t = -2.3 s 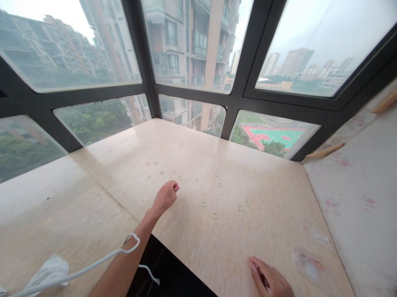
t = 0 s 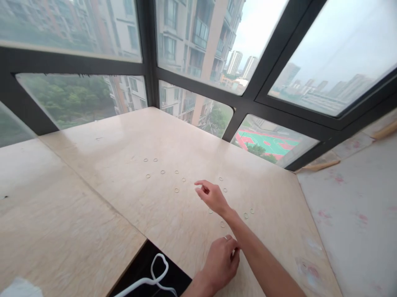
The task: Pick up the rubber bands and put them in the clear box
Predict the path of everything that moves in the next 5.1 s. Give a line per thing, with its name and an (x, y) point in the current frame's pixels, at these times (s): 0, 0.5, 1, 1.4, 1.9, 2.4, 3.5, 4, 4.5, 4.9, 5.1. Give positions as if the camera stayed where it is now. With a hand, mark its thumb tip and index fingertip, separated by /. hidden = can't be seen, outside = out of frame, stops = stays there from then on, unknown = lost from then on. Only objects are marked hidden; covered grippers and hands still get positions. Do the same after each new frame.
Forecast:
yellow rubber band: (163, 172) (162, 173) (183, 186) (204, 197) (335, 276) hidden hidden hidden hidden hidden hidden
yellow rubber band: (155, 160) (155, 160) (155, 160) (155, 160) (155, 160) (155, 160) (155, 160) (156, 160) (179, 170) (280, 219) (323, 256)
left hand: (235, 253)/(241, 256) (242, 244)/(247, 253) (243, 246)/(242, 243) (237, 245)/(238, 249) (242, 247)/(241, 244) (244, 248)/(242, 247) (156, 160)/(158, 156) (158, 162)/(155, 164) (180, 170)/(178, 170) (276, 214)/(274, 214) (321, 256)/(324, 260)
right hand: (198, 188)/(194, 186) (159, 179)/(162, 176) unknown

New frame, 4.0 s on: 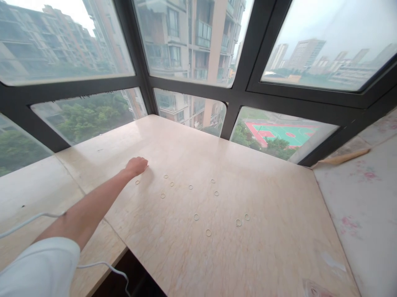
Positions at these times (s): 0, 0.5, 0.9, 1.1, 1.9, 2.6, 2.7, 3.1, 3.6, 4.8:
yellow rubber band: (147, 166) (167, 174) (273, 229) (335, 284) (332, 285) hidden hidden hidden hidden hidden
yellow rubber band: (239, 223) (239, 223) (239, 223) (239, 223) (239, 223) (239, 223) (239, 223) (239, 223) (237, 221) outside
left hand: (147, 168)/(145, 170) (165, 174)/(163, 175) (264, 223)/(262, 224) (329, 283)/(334, 289) (334, 290)/(335, 293) outside outside outside outside outside

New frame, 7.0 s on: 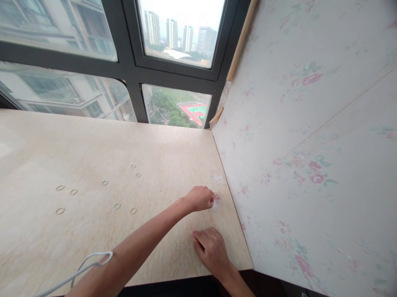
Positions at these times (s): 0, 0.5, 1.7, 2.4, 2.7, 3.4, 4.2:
yellow rubber band: (117, 206) (117, 206) (119, 210) (176, 205) (214, 205) hidden hidden
left hand: (209, 203)/(210, 205) (211, 199)/(208, 198) (114, 241)/(102, 267) (119, 239)/(104, 260) (125, 238)/(111, 258) (126, 221)/(114, 240) (135, 176)/(135, 178)
right hand: (197, 236)/(193, 238) (198, 235)/(192, 237) (115, 209)/(118, 207) (177, 206)/(176, 207) (216, 207)/(214, 210) (203, 212)/(202, 215) (180, 231)/(178, 238)

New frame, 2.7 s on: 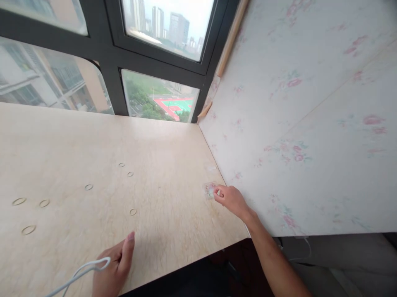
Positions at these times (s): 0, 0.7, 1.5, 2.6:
yellow rubber band: (130, 174) (130, 174) (129, 176) (211, 190)
left hand: (133, 240)/(120, 264) (130, 222)/(119, 245) (127, 175)/(127, 178) (207, 192)/(207, 194)
right hand: (217, 194)/(215, 197) (206, 200)/(204, 203) (187, 221)/(185, 228) (188, 223)/(189, 228)

